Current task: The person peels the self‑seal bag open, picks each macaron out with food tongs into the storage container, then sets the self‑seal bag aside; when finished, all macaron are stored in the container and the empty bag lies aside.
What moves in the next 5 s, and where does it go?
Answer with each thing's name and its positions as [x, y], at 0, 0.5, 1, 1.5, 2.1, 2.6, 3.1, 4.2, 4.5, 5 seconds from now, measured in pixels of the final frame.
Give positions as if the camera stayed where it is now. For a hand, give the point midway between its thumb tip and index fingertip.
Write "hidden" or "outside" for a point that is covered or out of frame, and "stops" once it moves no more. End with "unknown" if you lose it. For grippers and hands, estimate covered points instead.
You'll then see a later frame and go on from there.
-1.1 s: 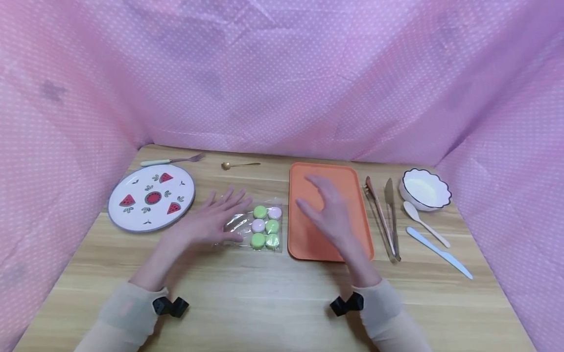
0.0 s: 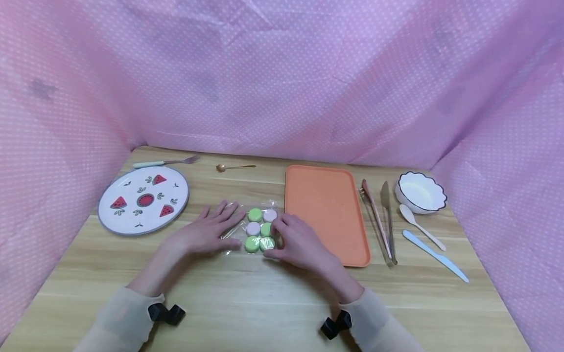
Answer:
right hand: [267, 248] [267, 254] [270, 253] [274, 247] [275, 246] [272, 241] [276, 240] [274, 238] [269, 236] [273, 232]

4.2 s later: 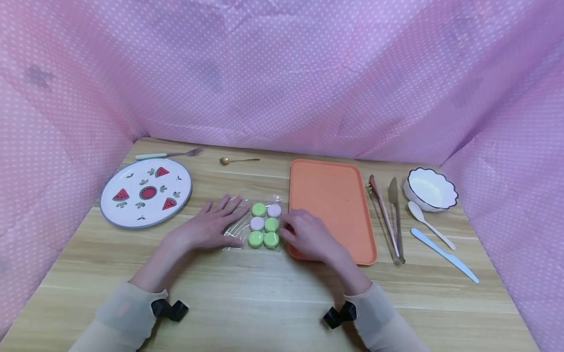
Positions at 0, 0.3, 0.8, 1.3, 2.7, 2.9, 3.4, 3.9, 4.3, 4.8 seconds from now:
right hand: [279, 234] [273, 232] [278, 229] [282, 227] [276, 220] [273, 218] [279, 217] [283, 216] [275, 216] [278, 212]

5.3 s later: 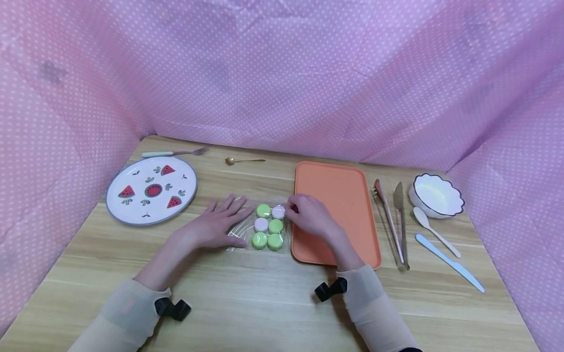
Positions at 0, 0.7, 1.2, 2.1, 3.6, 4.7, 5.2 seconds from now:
metal food tongs: [394, 224] [394, 224] [394, 224] [394, 224] [394, 223] [411, 203] [403, 195]
right hand: [286, 213] [292, 214] [301, 215] [389, 200] [394, 209] [406, 196] [399, 190]

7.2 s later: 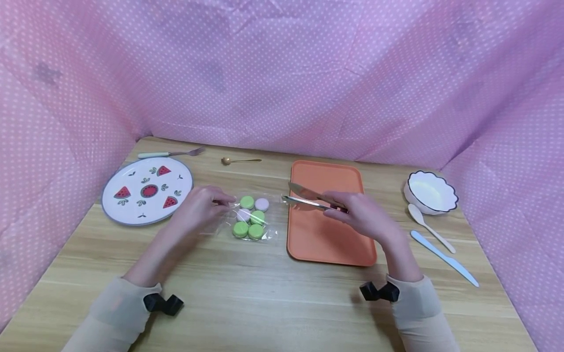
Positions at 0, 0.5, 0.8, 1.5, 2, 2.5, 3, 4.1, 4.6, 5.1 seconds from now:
metal food tongs: [326, 202] [323, 207] [320, 210] [311, 218] [302, 214] [294, 213] stops
right hand: [321, 211] [318, 215] [316, 218] [303, 225] [292, 222] [285, 222] [288, 224] [290, 225] stops

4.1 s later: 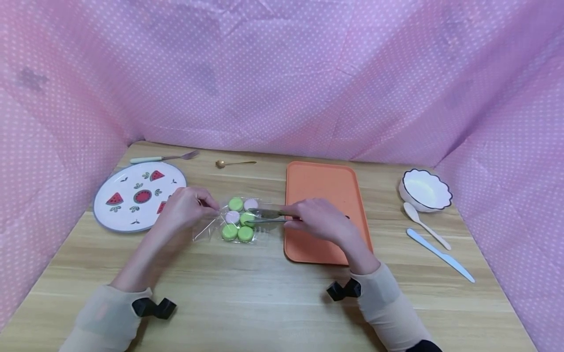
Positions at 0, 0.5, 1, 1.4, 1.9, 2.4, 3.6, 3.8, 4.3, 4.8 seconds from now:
metal food tongs: [291, 217] [293, 217] [293, 217] [292, 216] [308, 210] [346, 190] stops
green macaron: [248, 219] [250, 219] [250, 219] [250, 219] [267, 209] [311, 183] stops
right hand: [285, 227] [288, 226] [289, 227] [289, 226] [302, 217] [344, 199] stops

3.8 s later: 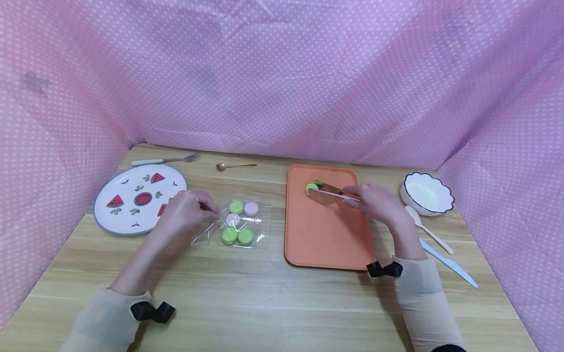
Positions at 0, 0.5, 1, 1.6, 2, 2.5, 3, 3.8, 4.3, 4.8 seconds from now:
metal food tongs: [345, 196] [345, 196] [345, 195] [346, 196] [348, 196] [319, 210] [300, 225] [294, 214] stops
right hand: [344, 203] [342, 202] [342, 202] [341, 201] [344, 202] [311, 217] [292, 231] [285, 222] stops

